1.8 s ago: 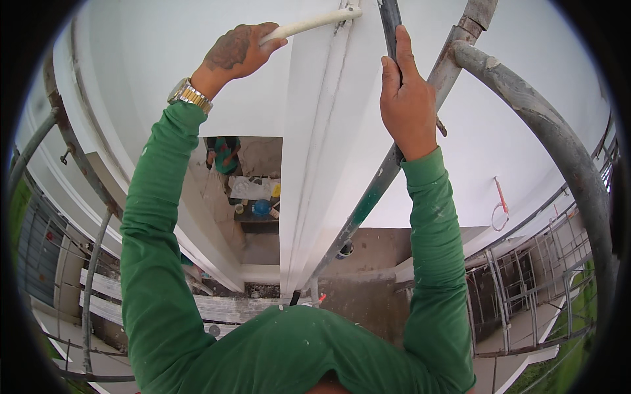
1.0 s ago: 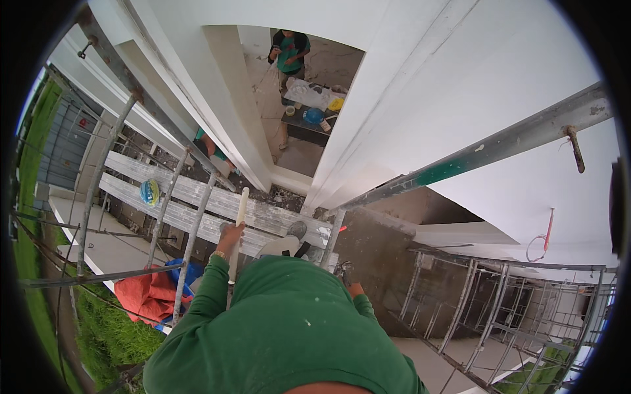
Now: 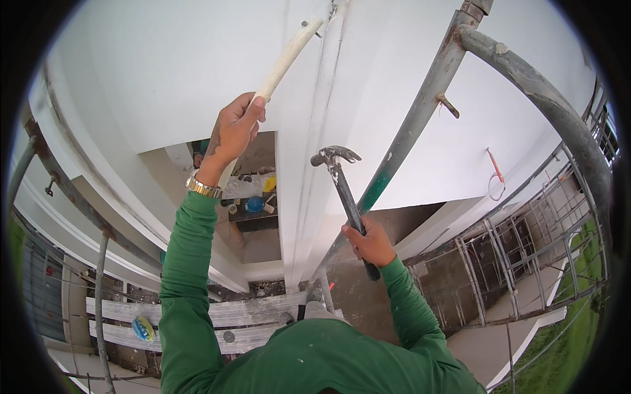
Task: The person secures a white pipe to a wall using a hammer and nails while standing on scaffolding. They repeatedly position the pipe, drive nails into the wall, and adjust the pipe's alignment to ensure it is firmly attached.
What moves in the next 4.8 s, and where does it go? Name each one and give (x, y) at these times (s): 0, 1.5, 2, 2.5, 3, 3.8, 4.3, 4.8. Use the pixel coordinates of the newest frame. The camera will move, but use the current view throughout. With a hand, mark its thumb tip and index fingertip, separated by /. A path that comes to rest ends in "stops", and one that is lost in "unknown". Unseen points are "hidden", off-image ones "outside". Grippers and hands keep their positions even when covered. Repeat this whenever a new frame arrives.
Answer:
white pipe with a nail through its tip: (269, 87) (301, 36) (292, 13) outside (288, 6) outside outside outside
claw hammer with black handle: (350, 205) outside outside outside (380, 4) outside outside outside
left hand: (260, 100)/(266, 105) (298, 48)/(295, 58) (283, 23)/(271, 44) (281, 8)/(259, 31) (283, 15)/(263, 34) outside/(267, 16) outside/(268, 15) (292, 4)/(272, 17)
right hand: (346, 228)/(352, 235) (384, 29)/outside (401, 14)/outside (404, 4)/outside (382, 22)/outside outside outside (414, 3)/outside

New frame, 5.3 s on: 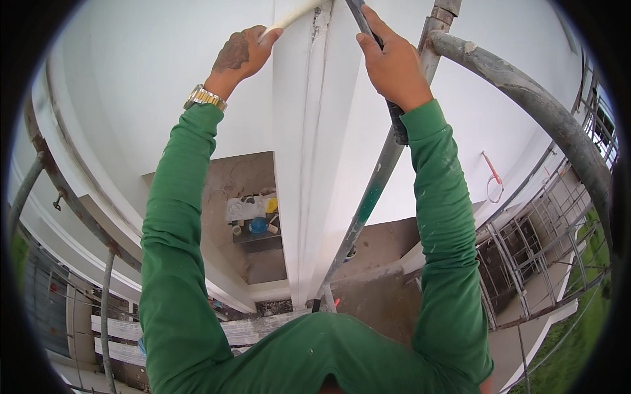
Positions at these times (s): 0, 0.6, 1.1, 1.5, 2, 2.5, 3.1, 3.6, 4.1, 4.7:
white pipe with a nail through its tip: (286, 20) (279, 24) (282, 24) (282, 22) (285, 25) (273, 30) (270, 271) (92, 306) (204, 279) (34, 193)
claw hammer with black handle: (365, 25) (391, 2) (397, 6) (381, 9) (383, 14) (411, 117) (419, 211) (391, 203) (358, 297) (369, 294)
left hand: (278, 32)/(258, 50) (271, 37)/(254, 51) (274, 36)/(257, 48) (275, 33)/(258, 49) (279, 35)/(262, 50) (276, 35)/(260, 44) (279, 282)/(274, 287) (102, 297)/(107, 301) (206, 290)/(209, 295) (47, 196)/(48, 215)
right hand: (360, 40)/(366, 14) outside outside (364, 3)/outside (376, 2)/outside (370, 21)/outside (425, 161)/(425, 166) (423, 156)/(413, 154) (370, 260)/(369, 267) (365, 264)/(367, 267)

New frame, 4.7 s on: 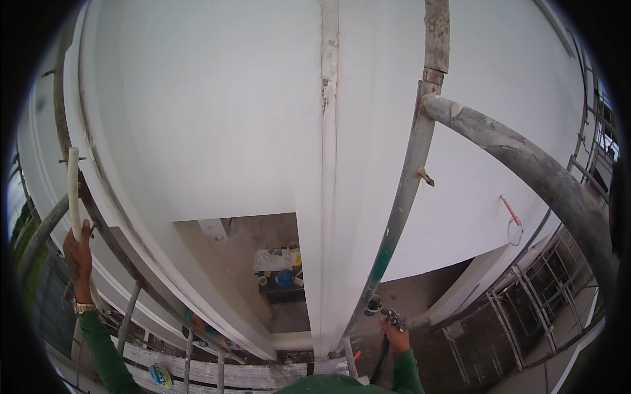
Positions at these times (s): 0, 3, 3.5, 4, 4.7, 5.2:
white pipe with a nail through its tip: (75, 212) (55, 209) (57, 214) (58, 222) (60, 215) (255, 187)
claw hammer with black handle: (385, 347) (528, 342) (502, 370) (495, 325) (473, 314) outside
left hand: (88, 219)/(86, 234) (65, 221)/(54, 226) (68, 222)/(56, 222) (66, 221)/(62, 236) (74, 227)/(75, 218) (243, 192)/(252, 194)
right hand: (384, 318)/(386, 321) (600, 197)/(593, 189) (591, 219)/(589, 231) (584, 223)/(580, 235) (561, 254)/(559, 255) (416, 347)/(397, 361)

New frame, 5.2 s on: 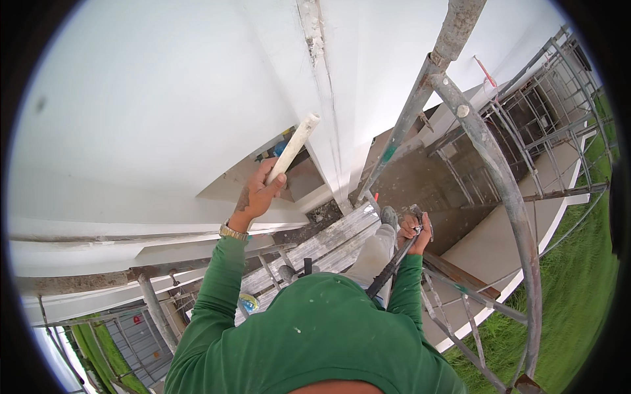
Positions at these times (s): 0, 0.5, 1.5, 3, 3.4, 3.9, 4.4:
white pipe with a nail through its tip: (285, 160) (265, 90) (266, 40) (273, 24) (273, 25) (271, 27) (269, 36)
claw hammer with black handle: (396, 258) (390, 252) (354, 61) (382, 58) (395, 57) (359, 64) (369, 56)
left hand: (284, 174)/(281, 162) (271, 106)/(261, 101) (256, 56)/(246, 63) (260, 33)/(235, 40) (259, 31)/(239, 40) (256, 37)/(240, 44) (258, 49)/(242, 51)
right hand: (428, 212)/(419, 224) (388, 234)/(389, 241) (357, 97)/(352, 118) (362, 81)/(353, 106) (369, 73)/(355, 96) (355, 71)/(354, 100) (356, 70)/(355, 96)

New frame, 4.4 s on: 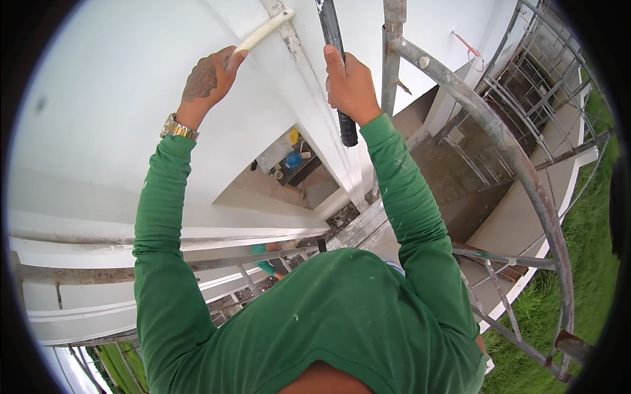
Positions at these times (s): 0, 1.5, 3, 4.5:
white pipe with a nail through its tip: (252, 40) (265, 51) (268, 68) (273, 88)
claw hammer with black handle: (333, 37) (328, 50) (289, 64) (292, 66)
left hand: (245, 51)/(233, 57) (263, 69)/(262, 83) (271, 79)/(274, 90) (267, 78)/(279, 91)
right hand: (324, 50)/(331, 74) (323, 69)/(331, 92) (279, 85)/(301, 90) (294, 92)/(312, 99)

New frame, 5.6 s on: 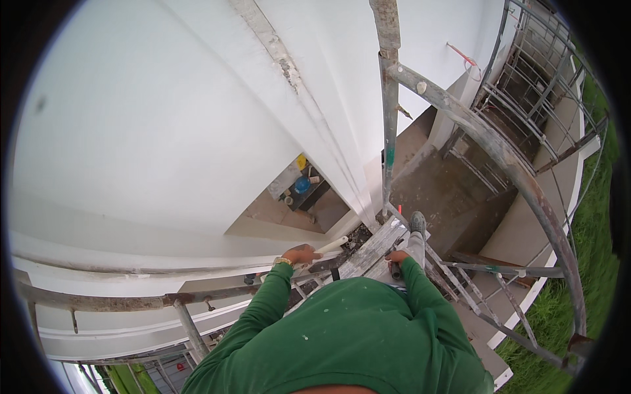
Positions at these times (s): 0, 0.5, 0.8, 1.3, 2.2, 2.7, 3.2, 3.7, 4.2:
white pipe with a nail through its tip: (325, 248) (333, 256) (328, 262) (324, 261) (321, 265) (322, 267) (263, 130) (233, 60) (236, 62)
claw hammer with black handle: (394, 266) (395, 264) (395, 263) (393, 260) (392, 260) (394, 260) (370, 210) (325, 66) (284, 38)
left hand: (322, 257)/(313, 249) (333, 265)/(322, 260) (330, 270)/(317, 271) (325, 271)/(315, 269) (322, 273)/(314, 274) (322, 273)/(315, 275) (261, 149)/(260, 147) (230, 77)/(232, 86) (235, 80)/(237, 83)
right hand: (384, 255)/(386, 260) (385, 255)/(385, 258) (385, 254)/(388, 258) (383, 253)/(384, 257) (382, 253)/(384, 257) (382, 253)/(384, 256) (363, 214)/(367, 223) (327, 101)/(335, 70) (290, 74)/(296, 27)

